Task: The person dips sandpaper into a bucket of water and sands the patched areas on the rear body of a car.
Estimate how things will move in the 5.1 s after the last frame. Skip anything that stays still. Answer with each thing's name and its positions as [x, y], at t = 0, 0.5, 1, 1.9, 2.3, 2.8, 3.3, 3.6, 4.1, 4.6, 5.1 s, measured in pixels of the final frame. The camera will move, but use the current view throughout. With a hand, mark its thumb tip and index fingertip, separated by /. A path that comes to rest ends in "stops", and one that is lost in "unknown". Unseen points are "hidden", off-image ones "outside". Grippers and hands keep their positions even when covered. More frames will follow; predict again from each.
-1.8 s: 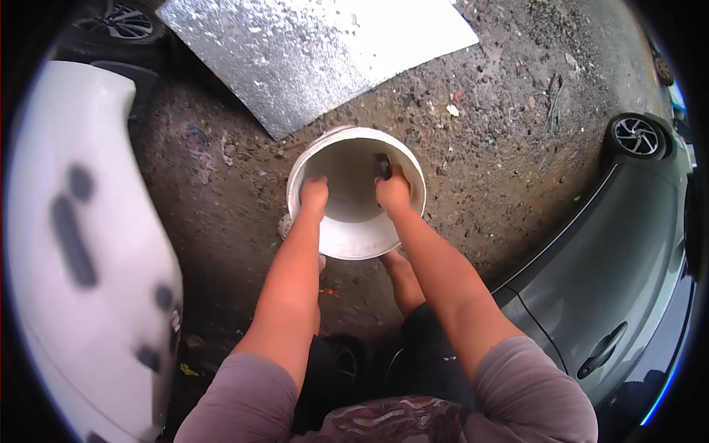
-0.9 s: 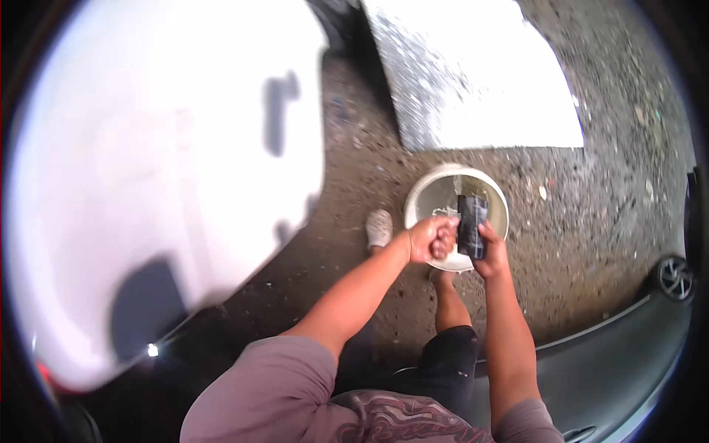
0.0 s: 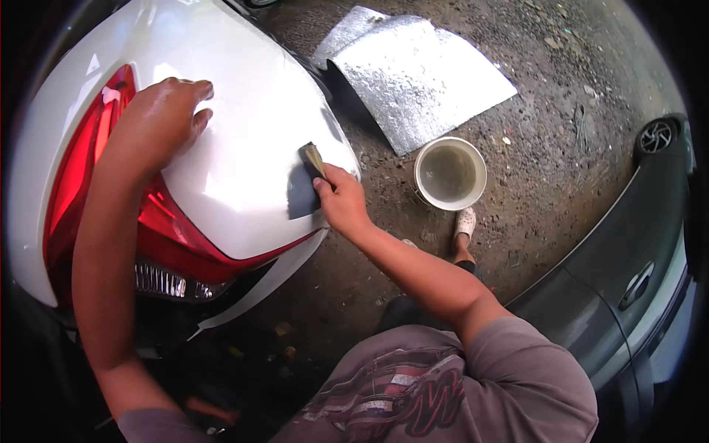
black sandpaper wrapped around a block: [312, 161] [296, 186] [311, 159] [273, 180] [278, 186] [307, 147] [277, 172] [289, 156] [294, 179] [311, 158] [286, 191]
left hand: [201, 109]/[202, 89] [208, 109]/[215, 73] [207, 112]/[217, 73] [210, 120]/[219, 83] [208, 121]/[220, 83] [210, 125]/[222, 85] [212, 123]/[227, 83] [210, 122]/[225, 81] [213, 126]/[227, 83] [213, 126]/[230, 79] [219, 132]/[231, 90]
right hand: [315, 187]/[313, 166] [306, 207]/[303, 186] [314, 177]/[312, 162] [287, 210]/[279, 179] [295, 215]/[283, 184] [314, 164]/[311, 145] [295, 200]/[289, 171] [302, 182]/[299, 156] [308, 204]/[303, 177] [317, 184]/[317, 157] [299, 223]/[292, 194]

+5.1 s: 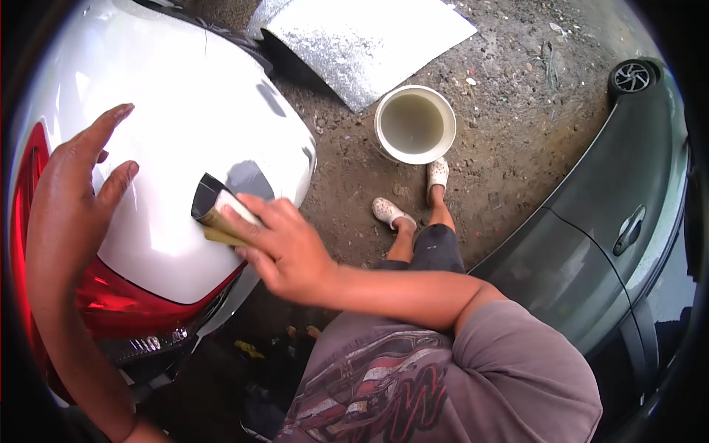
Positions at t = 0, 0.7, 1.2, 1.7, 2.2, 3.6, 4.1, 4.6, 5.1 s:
black sandpaper wrapped around a block: [219, 212] [247, 194] [244, 141] [226, 204] [245, 153] [248, 165] [241, 191] [416, 137] [457, 162]
left hand: [123, 171]/[122, 115] [116, 171]/[117, 109] [112, 169]/[111, 111] [117, 169]/[116, 115] [111, 165]/[114, 107] [108, 164]/[112, 114] [110, 160]/[113, 112] [205, 206]/[165, 155] [299, 210]/[273, 162]
right hand: [245, 245]/[226, 213] [264, 220]/[251, 183] [256, 164]/[254, 141] [248, 238]/[232, 200] [253, 174]/[250, 144] [264, 198]/[258, 163] [257, 224]/[244, 186] [417, 139]/[415, 111] [466, 146]/[447, 139]

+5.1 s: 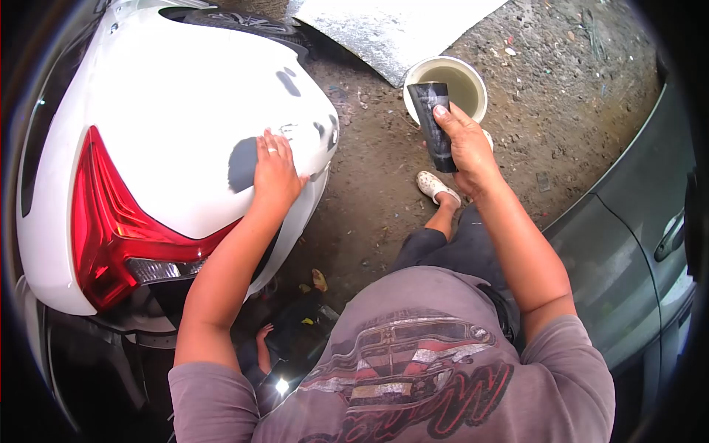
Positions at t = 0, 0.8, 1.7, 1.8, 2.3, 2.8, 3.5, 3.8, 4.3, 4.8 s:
black sandpaper wrapped around a block: [433, 124] [272, 166] [222, 188] [224, 186] [272, 158] [231, 178] [260, 157] [276, 153] [222, 194] [264, 162]
left hand: [304, 175]/[279, 136] [179, 254]/[174, 235] [194, 230]/[189, 212] stops
right hand: [436, 106]/[424, 102] [273, 181]/[279, 160] [223, 204]/[225, 178] [226, 204]/[227, 179] [261, 175]/[269, 148] [236, 191]/[227, 168] [260, 178]/[260, 153] [272, 170]/[274, 146] [225, 208]/[223, 184] [257, 183]/[267, 155]

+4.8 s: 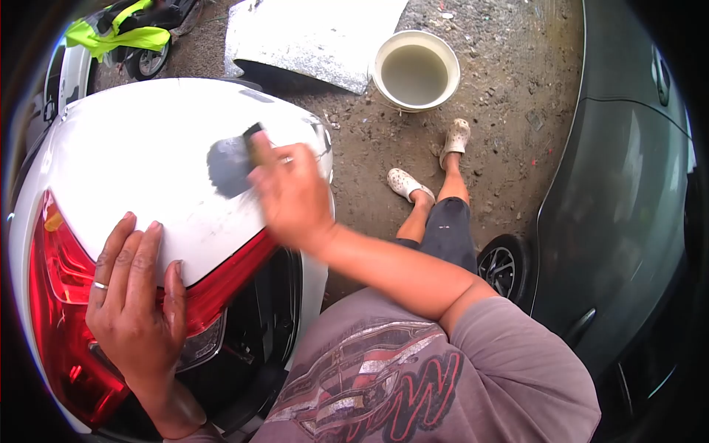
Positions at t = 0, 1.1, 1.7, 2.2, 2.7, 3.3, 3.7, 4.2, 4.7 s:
black sandpaper wrapped around a block: [256, 147] [560, 68] outside [348, 72] [422, 64] [419, 68] [424, 73] [399, 68] [385, 80]
left hand: [159, 263]/[151, 229] [312, 174]/[280, 131] [413, 168]/[402, 167] [356, 47]/[330, 61] [422, 40]/[432, 71] [406, 63]/[425, 76] [418, 74]/[426, 77] [392, 68]/[397, 71] [369, 86]/[377, 93]
right hand: [254, 183]/[258, 135] [565, 50]/[544, 57] outside [338, 64]/[326, 75] unknown

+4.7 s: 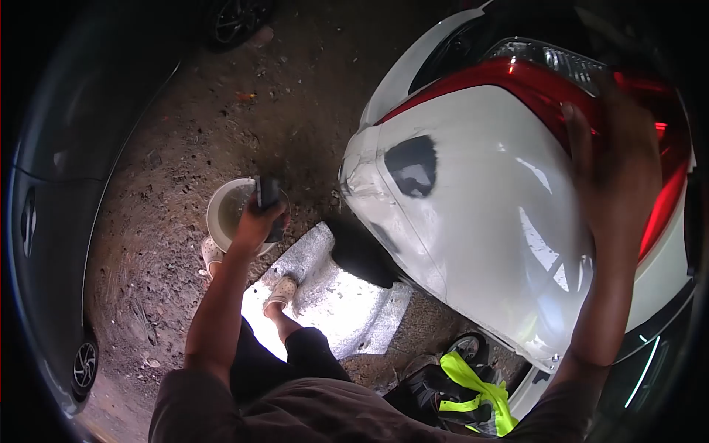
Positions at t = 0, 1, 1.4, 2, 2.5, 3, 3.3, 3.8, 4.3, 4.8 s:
black sandpaper wrapped around a block: [268, 206] [426, 133] [416, 122] [418, 132] [385, 131] [439, 131] [418, 132] [390, 142] [406, 143] [361, 187]
left hand: [283, 204]/[279, 197] [434, 159]/[422, 119] [422, 139]/[406, 105] [431, 151]/[414, 120] [401, 139]/[388, 120] [453, 159]/[436, 123] [430, 150]/[415, 117] [405, 154]/[387, 130] [417, 159]/[400, 129] [373, 201]/[352, 179]
right hand: [574, 103]/[596, 66] [575, 89]/[568, 44] [569, 87]/[565, 35] [573, 90]/[571, 38] [578, 91]/[573, 35] [573, 97]/[566, 41] [572, 95]/[564, 41] [572, 89]/[568, 35] [573, 90]/[564, 39] [576, 97]/[570, 46]

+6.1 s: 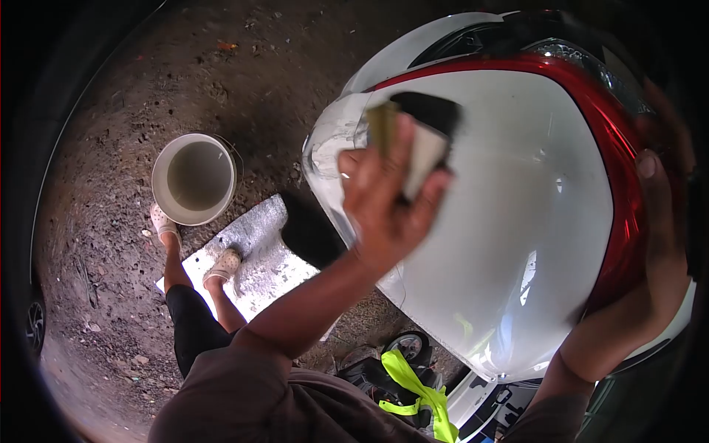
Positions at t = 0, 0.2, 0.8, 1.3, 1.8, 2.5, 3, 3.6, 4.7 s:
black sandpaper wrapped around a block: [415, 142] [446, 163] [416, 134] [381, 99] [150, 159] hidden outside outside [325, 148]
left hand: [431, 165]/[384, 110] [473, 202]/[438, 133] [442, 163]/[409, 105] [408, 123]/[375, 89] [156, 167]/[154, 134] unknown
right hand: [644, 154]/[652, 91] [626, 152]/[645, 93] [642, 161]/[647, 98] [640, 163]/[648, 97] unknown

